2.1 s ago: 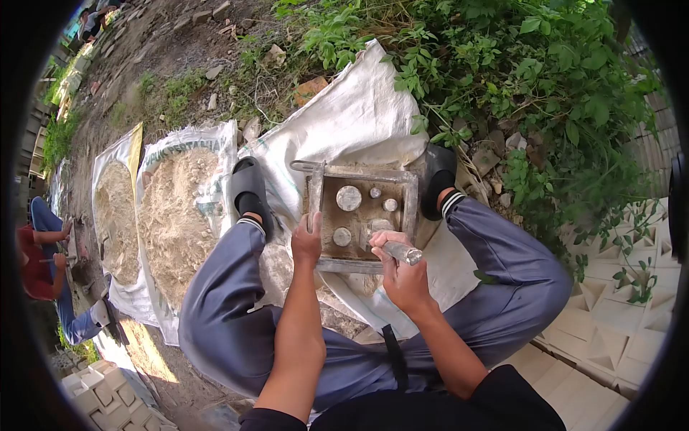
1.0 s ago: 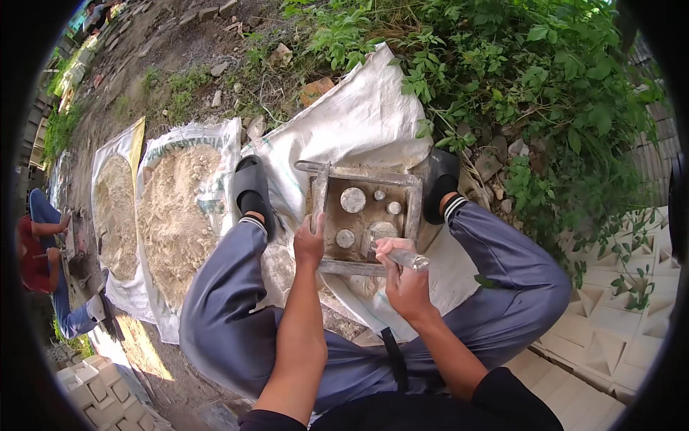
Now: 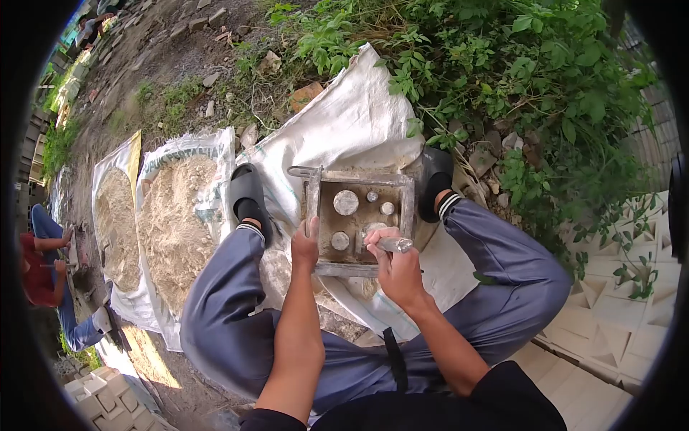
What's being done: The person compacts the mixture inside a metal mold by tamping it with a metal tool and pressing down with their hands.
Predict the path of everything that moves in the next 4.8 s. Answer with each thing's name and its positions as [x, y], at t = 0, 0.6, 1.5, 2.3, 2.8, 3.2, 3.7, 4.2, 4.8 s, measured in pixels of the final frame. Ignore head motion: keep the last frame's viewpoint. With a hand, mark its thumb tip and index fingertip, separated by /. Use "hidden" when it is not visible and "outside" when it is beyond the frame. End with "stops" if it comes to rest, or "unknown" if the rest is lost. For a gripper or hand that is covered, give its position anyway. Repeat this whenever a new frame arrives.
metal tamping tool: [385, 245] [389, 243] [385, 247] [371, 224] [377, 216] [380, 223] [388, 235] [372, 217] [371, 230]
right hand: [374, 249]/[375, 240] [373, 248]/[373, 239] [379, 251]/[378, 241] [361, 232]/[363, 226] [365, 216]/[370, 218] [362, 222]/[366, 219] [366, 234]/[374, 224] [357, 221]/[360, 211] [348, 232]/[357, 226]

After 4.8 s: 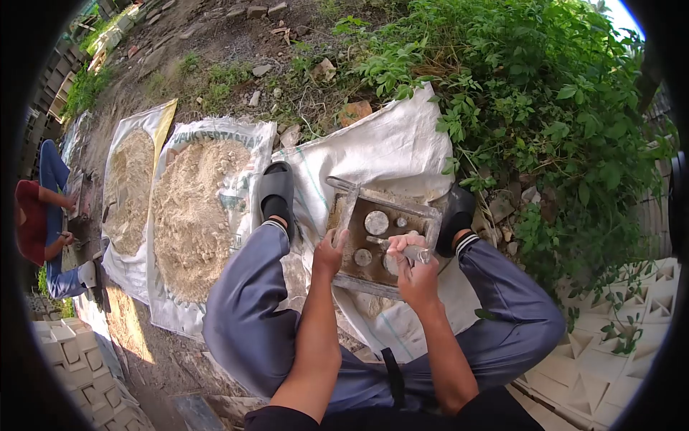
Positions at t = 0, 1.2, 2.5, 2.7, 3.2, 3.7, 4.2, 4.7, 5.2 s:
metal tamping tool: [410, 252] [403, 247] [395, 272] [408, 270] [401, 235] [383, 227] [383, 239] [400, 235] [396, 216]
right hand: [389, 250]/[398, 247] [388, 227]/[390, 236] [381, 243]/[376, 270] [386, 243]/[380, 267] [387, 212]/[379, 236] [364, 207]/[367, 233] [364, 220]/[369, 243] [387, 212]/[387, 237] [386, 193]/[388, 218]

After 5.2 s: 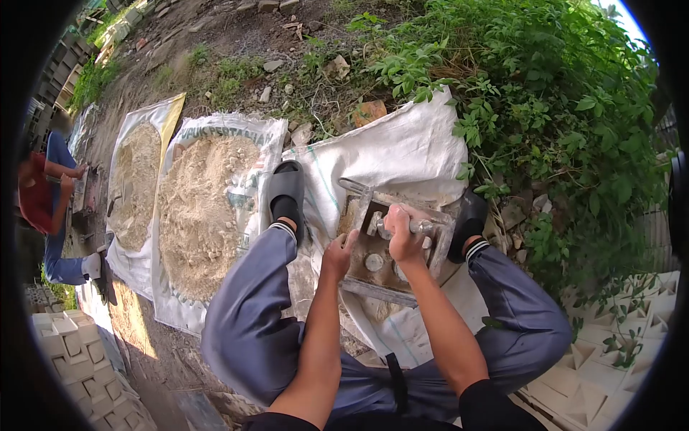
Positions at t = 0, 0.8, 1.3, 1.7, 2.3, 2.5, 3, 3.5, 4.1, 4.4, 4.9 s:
metal tamping tool: [412, 226] [392, 281] [393, 303] [392, 297] [383, 292] [386, 300] [390, 281] [385, 289] [383, 282] [386, 283] [378, 281]
right hand: [404, 202]/[404, 227] [371, 260]/[373, 275] [373, 287]/[377, 301] [366, 274]/[368, 287] [364, 289]/[370, 282] [365, 294]/[369, 291] [369, 281]/[370, 279] [367, 285]/[371, 282] [366, 281]/[368, 279] stops

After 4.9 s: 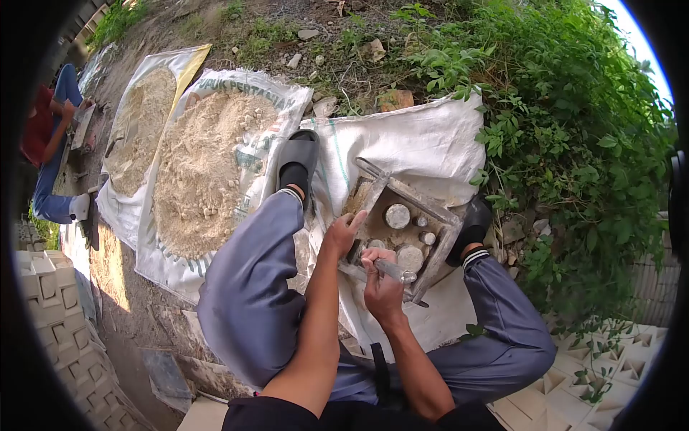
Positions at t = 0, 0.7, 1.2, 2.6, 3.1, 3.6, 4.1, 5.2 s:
metal tamping tool: [384, 266] [386, 271] [401, 235] [548, 194] [525, 181] [517, 185] [514, 183] [506, 190]
left hand: [365, 212]/[358, 220] [362, 215]/[355, 226] [362, 214]/[356, 223] [423, 251]/[410, 232] [408, 272]/[409, 239] [372, 261]/[388, 247] [390, 266]/[390, 251] [411, 287]/[423, 267]
right hand: [370, 261]/[372, 260] [372, 263]/[375, 263] [380, 227]/[382, 226] [546, 196]/[538, 195] [522, 191]/[522, 173] [512, 189]/[512, 185] [509, 189]/[508, 184] [500, 195]/[500, 190]

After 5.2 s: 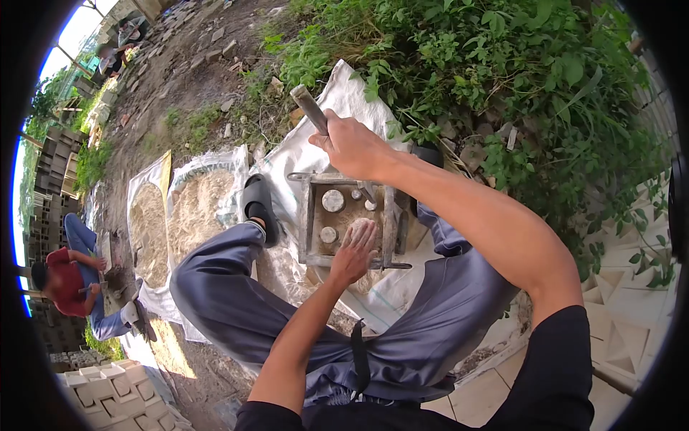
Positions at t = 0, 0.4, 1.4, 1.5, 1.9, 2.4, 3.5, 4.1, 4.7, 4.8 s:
metal tamping tool: [325, 128] [326, 127] [344, 139] [340, 141] [333, 151] [322, 156] [329, 158] [339, 153] [360, 167] [360, 166]
left hand: [374, 254]/[374, 231] [376, 225]/[358, 212] [382, 249]/[384, 222] [386, 262]/[387, 235] [366, 270]/[372, 246] [317, 228]/[307, 231] [365, 250]/[341, 230] [379, 255]/[359, 262] [386, 269]/[378, 250] [381, 270]/[376, 250]
right hand: [311, 137]/[329, 131] [313, 137]/[331, 131] [329, 149]/[347, 132] [327, 150]/[344, 139] [320, 161]/[336, 144] [308, 165]/[323, 158] [315, 169]/[331, 155] [327, 163]/[343, 150] [342, 171]/[360, 160] [343, 170]/[360, 160]

